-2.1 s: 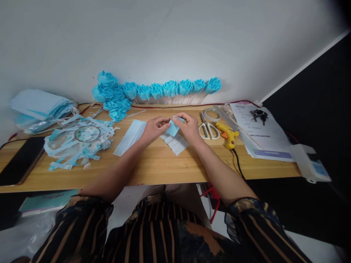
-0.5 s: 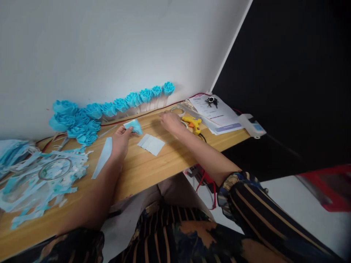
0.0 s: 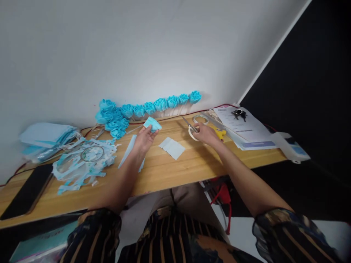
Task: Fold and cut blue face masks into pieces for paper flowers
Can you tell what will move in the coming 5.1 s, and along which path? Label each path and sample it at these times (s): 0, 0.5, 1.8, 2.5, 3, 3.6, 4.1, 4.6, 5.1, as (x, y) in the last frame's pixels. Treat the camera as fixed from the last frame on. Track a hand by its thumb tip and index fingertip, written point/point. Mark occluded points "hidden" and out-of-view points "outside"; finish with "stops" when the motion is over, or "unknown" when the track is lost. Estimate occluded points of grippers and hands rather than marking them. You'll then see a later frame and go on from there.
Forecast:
white-handled scissors: (192, 130) (178, 126) (172, 137) stops
right hand: (193, 133)/(193, 127) (177, 120)/(167, 123) (172, 129)/(159, 138) (172, 126)/(161, 134) (172, 130)/(160, 135) (173, 131)/(159, 137) (170, 128)/(161, 136) stops

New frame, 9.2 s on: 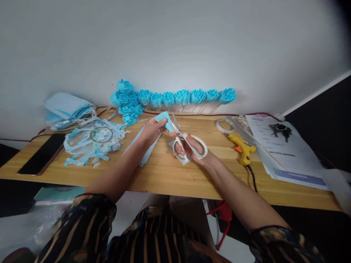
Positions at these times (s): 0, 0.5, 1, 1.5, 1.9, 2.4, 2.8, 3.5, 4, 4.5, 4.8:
folded blue mask piece: (165, 121) (165, 120) (166, 120) (167, 121) (166, 120) (166, 120) (158, 115) stops
left hand: (170, 119)/(168, 122) (171, 118)/(167, 120) (171, 118)/(168, 120) (171, 119)/(169, 121) (169, 119)/(168, 119) (167, 119)/(168, 119) (162, 111)/(160, 115) (163, 110)/(160, 116) (160, 108)/(160, 116) stops
right hand: (188, 133)/(171, 138) (186, 133)/(176, 139) (186, 133)/(176, 137) (187, 132)/(173, 133) (187, 133)/(173, 128) (185, 134)/(173, 126) (187, 135)/(173, 134) (188, 135)/(171, 132) stops

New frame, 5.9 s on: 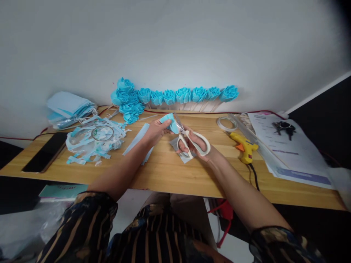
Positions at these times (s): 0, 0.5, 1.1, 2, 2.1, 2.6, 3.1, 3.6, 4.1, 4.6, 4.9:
white-handled scissors: (187, 138) (186, 138) (183, 139) (189, 137) (189, 137) (202, 129) (213, 149) (219, 137) stops
folded blue mask piece: (170, 121) (171, 122) (169, 122) (172, 125) (172, 124) (172, 125) (172, 120) (177, 123) (178, 127) (201, 115) (188, 123)
left hand: (173, 120)/(173, 123) (175, 122)/(174, 123) (174, 122)/(172, 123) (178, 127)/(175, 129) (178, 127)/(175, 129) (178, 126)/(172, 127) (175, 122)/(172, 117) (177, 122)/(175, 123) (180, 125)/(172, 129) (173, 118)/(169, 128) (175, 119)/(173, 125)
right hand: (189, 132)/(174, 128) (188, 130)/(173, 125) (186, 132)/(174, 125) (190, 130)/(175, 123) (189, 131)/(174, 123) (192, 124)/(187, 116) (189, 131)/(193, 121) (179, 120)/(179, 121) (178, 125)/(180, 121) (201, 111)/(201, 114) (187, 118)/(187, 118)

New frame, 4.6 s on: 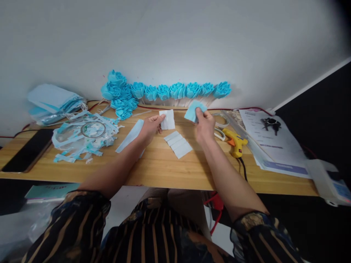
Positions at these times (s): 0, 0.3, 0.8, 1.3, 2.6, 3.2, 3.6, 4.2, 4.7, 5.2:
folded blue mask piece: (195, 111) (181, 119) (175, 123) (173, 124) (169, 130) (173, 129) (176, 130) (174, 125) (174, 125) (179, 125)
left hand: (167, 113)/(163, 123) (169, 115)/(167, 121) (169, 112)/(170, 125) (173, 121)/(170, 127) (173, 121)/(171, 127) (176, 122)/(172, 129) (177, 127)/(173, 129) (172, 117)/(169, 126) (176, 123)/(173, 125) (178, 128)/(172, 133)
right hand: (195, 107)/(194, 110) (181, 113)/(181, 113) (174, 120)/(173, 120) (174, 119)/(175, 117) (174, 125)/(167, 124) (177, 118)/(176, 105) (178, 119)/(177, 122) (180, 114)/(182, 124) (178, 119)/(176, 123) (180, 117)/(180, 122)

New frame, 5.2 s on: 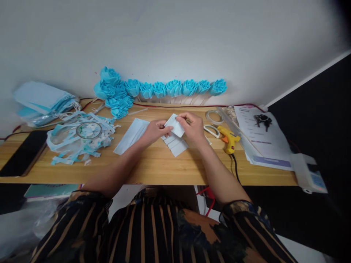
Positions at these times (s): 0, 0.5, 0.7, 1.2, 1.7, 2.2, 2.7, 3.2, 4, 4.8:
folded blue mask piece: (175, 125) (173, 128) (183, 117) (192, 144) (179, 137) (183, 137) (181, 136) (181, 147) (184, 137) (187, 141)
stack of pale pleated mask squares: (175, 145) (175, 145) (175, 145) (164, 144) (166, 142) stops
left hand: (175, 129)/(168, 133) (175, 130)/(171, 130) (174, 133)/(171, 134) (161, 148)/(161, 144) (180, 157)/(184, 151) (176, 133)/(176, 126) (176, 131)/(176, 133) (180, 137)/(179, 140) (179, 135)/(175, 139) (175, 143)/(184, 146)
right hand: (176, 117)/(176, 122) (173, 120)/(173, 124) (186, 109)/(185, 113) (187, 137)/(188, 138) (177, 135)/(176, 135) (180, 131)/(183, 134) (184, 130)/(184, 134) (184, 129)/(184, 133) (184, 129)/(182, 132) (187, 133)/(184, 134)

